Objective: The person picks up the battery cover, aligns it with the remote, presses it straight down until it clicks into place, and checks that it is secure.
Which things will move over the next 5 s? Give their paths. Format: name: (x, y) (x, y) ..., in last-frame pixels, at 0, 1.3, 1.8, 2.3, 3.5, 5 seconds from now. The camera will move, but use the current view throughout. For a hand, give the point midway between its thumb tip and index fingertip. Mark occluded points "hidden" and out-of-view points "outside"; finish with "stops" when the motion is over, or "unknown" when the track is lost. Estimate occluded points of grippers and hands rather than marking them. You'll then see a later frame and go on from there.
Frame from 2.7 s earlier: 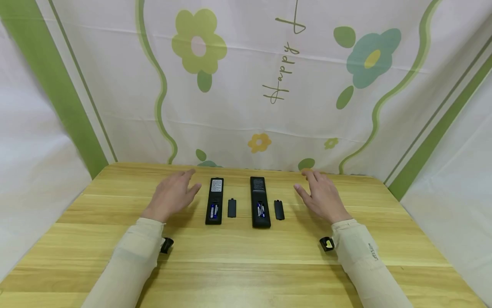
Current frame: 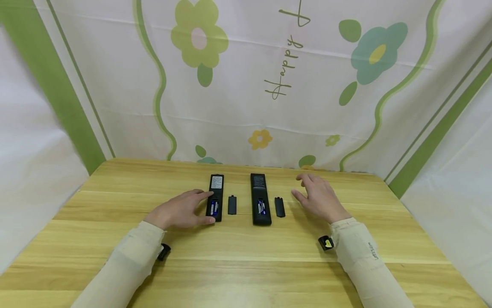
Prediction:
right hand: (295, 187) (267, 194) (250, 199) (236, 202) (227, 204) (226, 205)

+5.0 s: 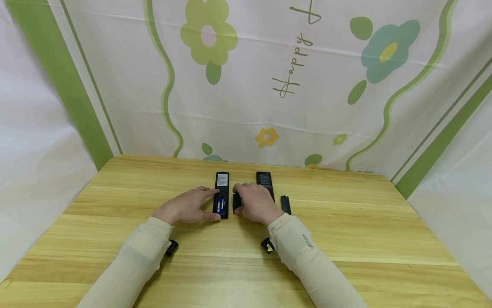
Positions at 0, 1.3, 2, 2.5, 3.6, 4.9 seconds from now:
black battery cover: (237, 203) (236, 205) (234, 196) (230, 194) (221, 200) (220, 203)
right hand: (233, 202) (233, 199) (233, 192) (230, 190) (222, 196) (220, 199)

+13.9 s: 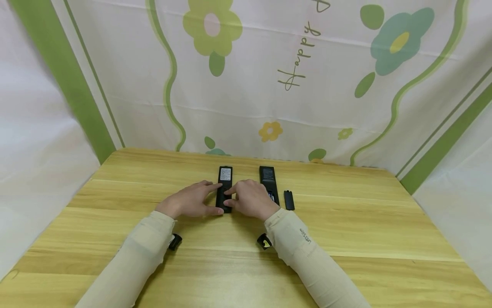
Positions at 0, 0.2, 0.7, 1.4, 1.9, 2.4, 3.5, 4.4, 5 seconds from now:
left hand: (221, 198) (221, 198) (221, 198) (224, 192) (234, 195) (250, 200) (269, 200) stops
right hand: (222, 200) (224, 198) (228, 197) (237, 196) (257, 195) (270, 193) (286, 195) (288, 198) (286, 199)

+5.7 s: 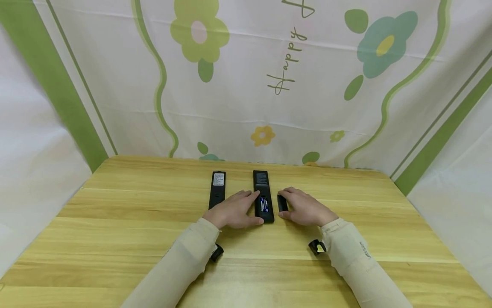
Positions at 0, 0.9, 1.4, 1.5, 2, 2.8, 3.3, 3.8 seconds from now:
black battery cover: (282, 204) (283, 203) (283, 203) (283, 203) (282, 203) (281, 197) (279, 195) (279, 193)
right hand: (279, 204) (279, 205) (280, 201) (281, 199) (281, 197) (280, 193) (279, 190) (280, 188)

